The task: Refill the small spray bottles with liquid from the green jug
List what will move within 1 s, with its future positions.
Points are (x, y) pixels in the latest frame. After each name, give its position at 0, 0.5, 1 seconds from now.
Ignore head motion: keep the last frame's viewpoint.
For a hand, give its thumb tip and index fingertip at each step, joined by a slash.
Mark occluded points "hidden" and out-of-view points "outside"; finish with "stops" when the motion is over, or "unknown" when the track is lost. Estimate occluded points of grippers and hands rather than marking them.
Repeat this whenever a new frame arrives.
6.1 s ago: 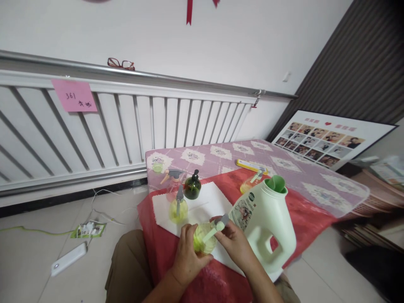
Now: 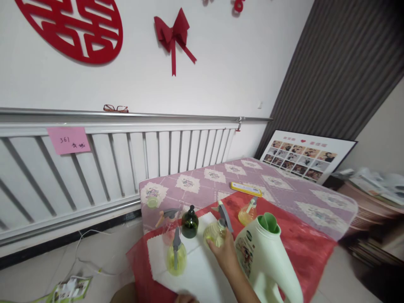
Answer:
pale yellow spray bottle with grey trigger: (215, 233) (208, 214) (207, 216)
right hand: (210, 238)/(219, 228) (207, 210)/(210, 206) (207, 211)/(209, 206)

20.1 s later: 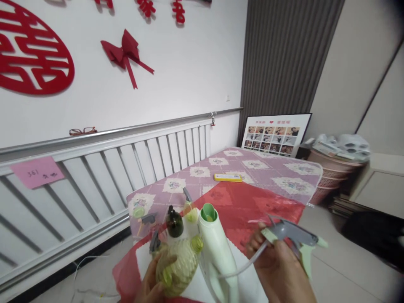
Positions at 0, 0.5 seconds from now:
ribbed yellow spray bottle: (179, 265) (176, 289)
grey and green spray head with tube: (293, 235) (245, 213)
left hand: (160, 277)/(168, 251) outside/(167, 277)
right hand: (273, 234)/(260, 226) (222, 217)/(224, 215)

